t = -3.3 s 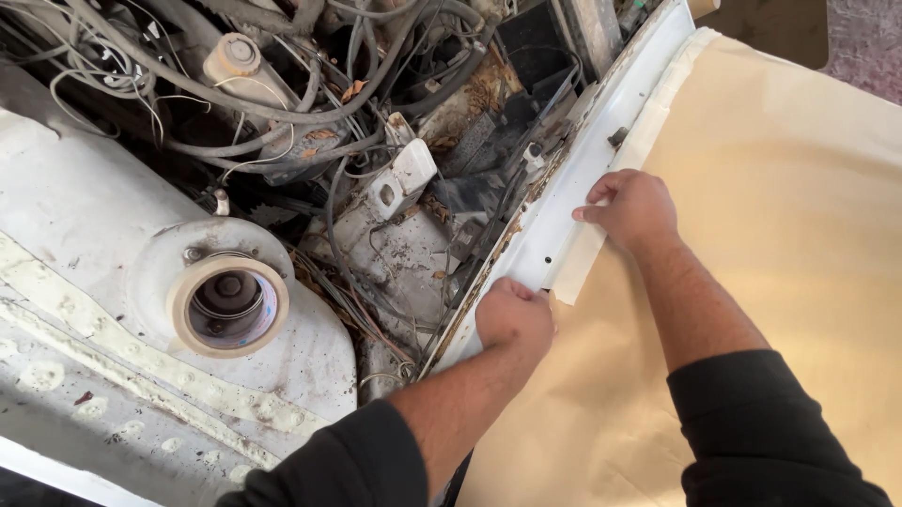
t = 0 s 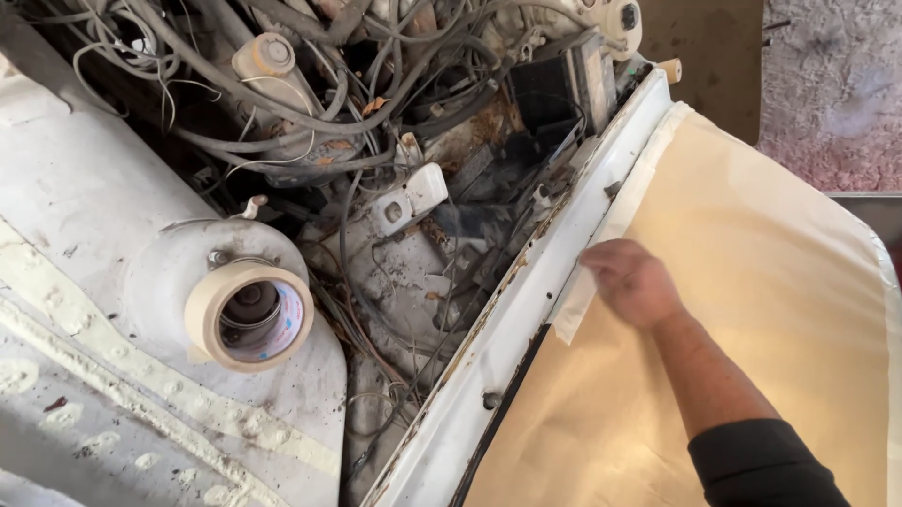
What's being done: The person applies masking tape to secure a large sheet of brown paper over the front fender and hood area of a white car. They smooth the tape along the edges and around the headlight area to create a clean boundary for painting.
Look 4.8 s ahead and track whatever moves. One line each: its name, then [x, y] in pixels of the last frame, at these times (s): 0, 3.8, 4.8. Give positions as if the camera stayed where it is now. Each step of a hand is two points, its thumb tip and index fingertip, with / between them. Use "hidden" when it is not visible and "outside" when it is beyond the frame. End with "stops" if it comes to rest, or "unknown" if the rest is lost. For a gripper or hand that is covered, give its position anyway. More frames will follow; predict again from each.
roll of masking tape: [249, 317] outside outside
right hand: [604, 265]/[588, 257] outside unknown

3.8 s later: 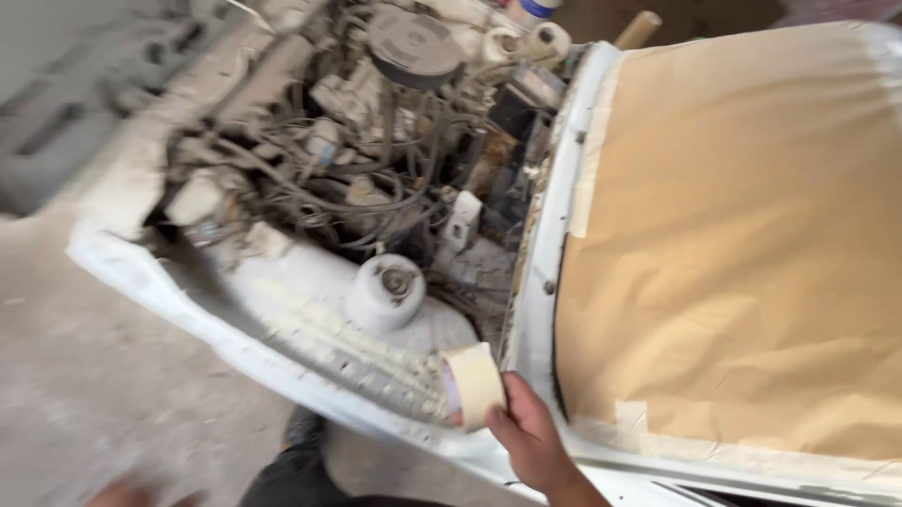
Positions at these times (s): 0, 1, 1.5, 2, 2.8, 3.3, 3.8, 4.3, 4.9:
roll of masking tape: [472, 386] outside outside [400, 252] [365, 236] stops
strip of masking tape: hidden outside outside [218, 341] [460, 297] [478, 304] [436, 268] [409, 239] [447, 278]
right hand: [485, 414]/[474, 387] outside outside [385, 281]/[385, 246] [478, 311]/[469, 281] [497, 318]/[490, 294] [449, 298]/[460, 290] [429, 267]/[432, 270] [472, 303]/[470, 289]

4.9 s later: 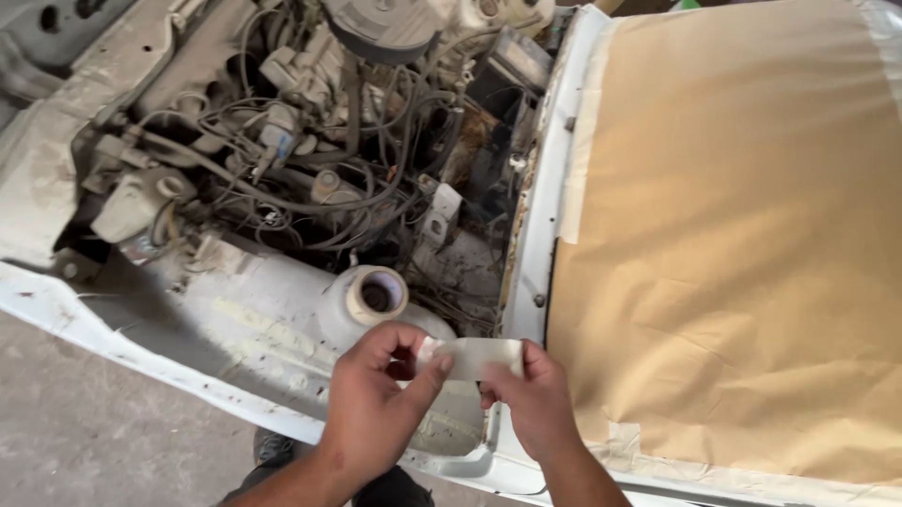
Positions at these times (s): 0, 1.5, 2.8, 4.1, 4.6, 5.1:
strip of masking tape: [474, 358] [548, 254] [549, 253] [551, 265] stops
left hand: [440, 356]/[428, 355] [562, 293]/[547, 284] [563, 296]/[547, 284] [502, 406]/[501, 389] [481, 411]/[479, 392] [467, 413]/[461, 394]
right hand: [494, 372]/[491, 354] [555, 226]/[567, 222] [556, 226]/[568, 221] [575, 231]/[558, 216] [559, 234]/[551, 231] [562, 228]/[554, 231]

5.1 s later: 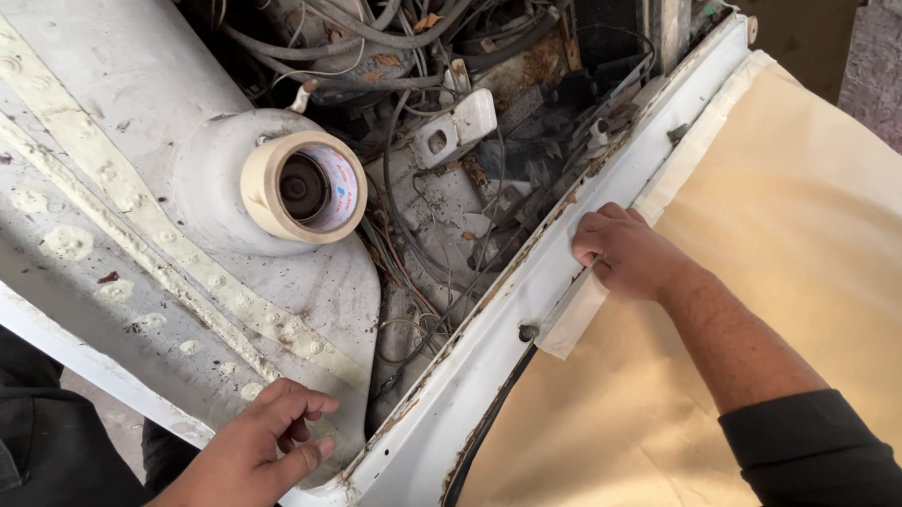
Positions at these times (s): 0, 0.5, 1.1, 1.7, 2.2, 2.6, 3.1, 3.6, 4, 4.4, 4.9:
strip of masking tape: [574, 315] [574, 315] [568, 328] [564, 329] [554, 338] [554, 338] [567, 319] [565, 318] [560, 319] [560, 322] [555, 325]
left hand: [329, 446]/[334, 406] [323, 442]/[327, 398] [306, 437]/[307, 391] [309, 432]/[305, 388] [303, 425]/[300, 386] [306, 421]/[303, 377] [553, 359]/[542, 344] [547, 345]/[533, 338] [542, 349]/[533, 336] [549, 356]/[540, 336] [545, 352]/[532, 344]
right hand: [605, 267]/[593, 265] [594, 283]/[583, 285] [589, 315]/[562, 311] [568, 330]/[559, 324] [558, 343]/[550, 339] [559, 342]/[551, 335] [558, 336]/[555, 321] [559, 341]/[552, 325] stops

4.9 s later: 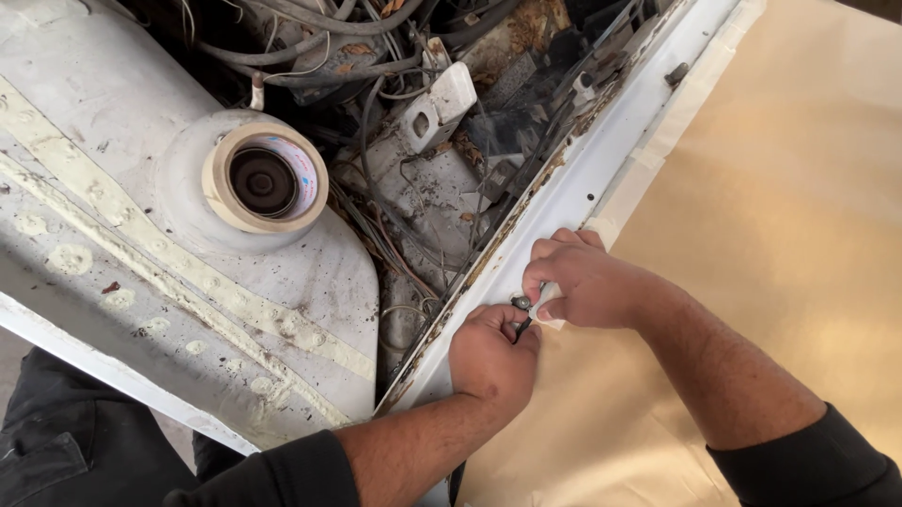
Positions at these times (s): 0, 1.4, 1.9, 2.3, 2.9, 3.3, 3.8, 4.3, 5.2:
roll of masking tape: [265, 177] [265, 177] [265, 177] [265, 177] [265, 177] [367, 225] outside outside outside
left hand: [535, 331]/[522, 324] [527, 342]/[517, 325] [518, 396]/[514, 378] [165, 444]/[170, 424] [184, 292]/[169, 177] [357, 295]/[338, 250] outside outside unknown
right hand: [546, 322]/[540, 303] [546, 313]/[543, 288] [580, 341]/[547, 306] [546, 323]/[573, 260] [518, 416]/[532, 375] outside/[411, 478] outside outside outside

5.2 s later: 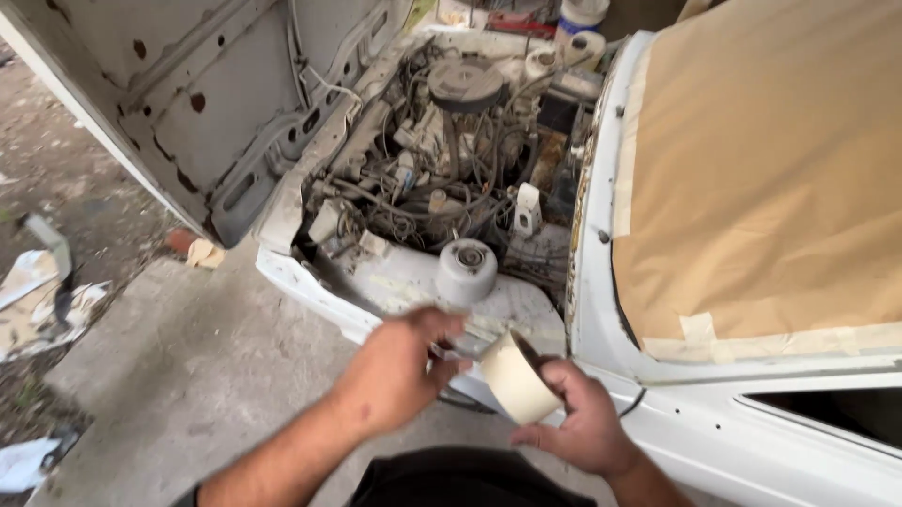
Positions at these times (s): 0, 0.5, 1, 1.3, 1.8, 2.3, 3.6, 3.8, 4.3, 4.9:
roll of masking tape: [519, 377] [414, 419] [435, 426] [452, 451] [540, 455] [552, 468] [410, 395] [427, 364] [449, 348] [520, 414]
strip of masking tape: hidden hidden hidden hidden hidden hidden [365, 328] [361, 320] [380, 265] [356, 177]
left hand: [463, 368]/[470, 339] [348, 410]/[344, 399] [340, 414]/[346, 381] [391, 421]/[399, 406] [507, 440]/[495, 424] [530, 477]/[522, 457] [346, 316]/[343, 320] [323, 298]/[320, 300] [335, 218]/[327, 223] [313, 149]/[317, 161]
right hand: [516, 445]/[532, 394] [385, 490]/[415, 434] [387, 490]/[424, 444] outside/[455, 462] outside/[554, 485] outside/[576, 493] [396, 437]/[413, 396] [395, 380]/[424, 344] [422, 366]/[450, 295] [515, 383]/[502, 364]

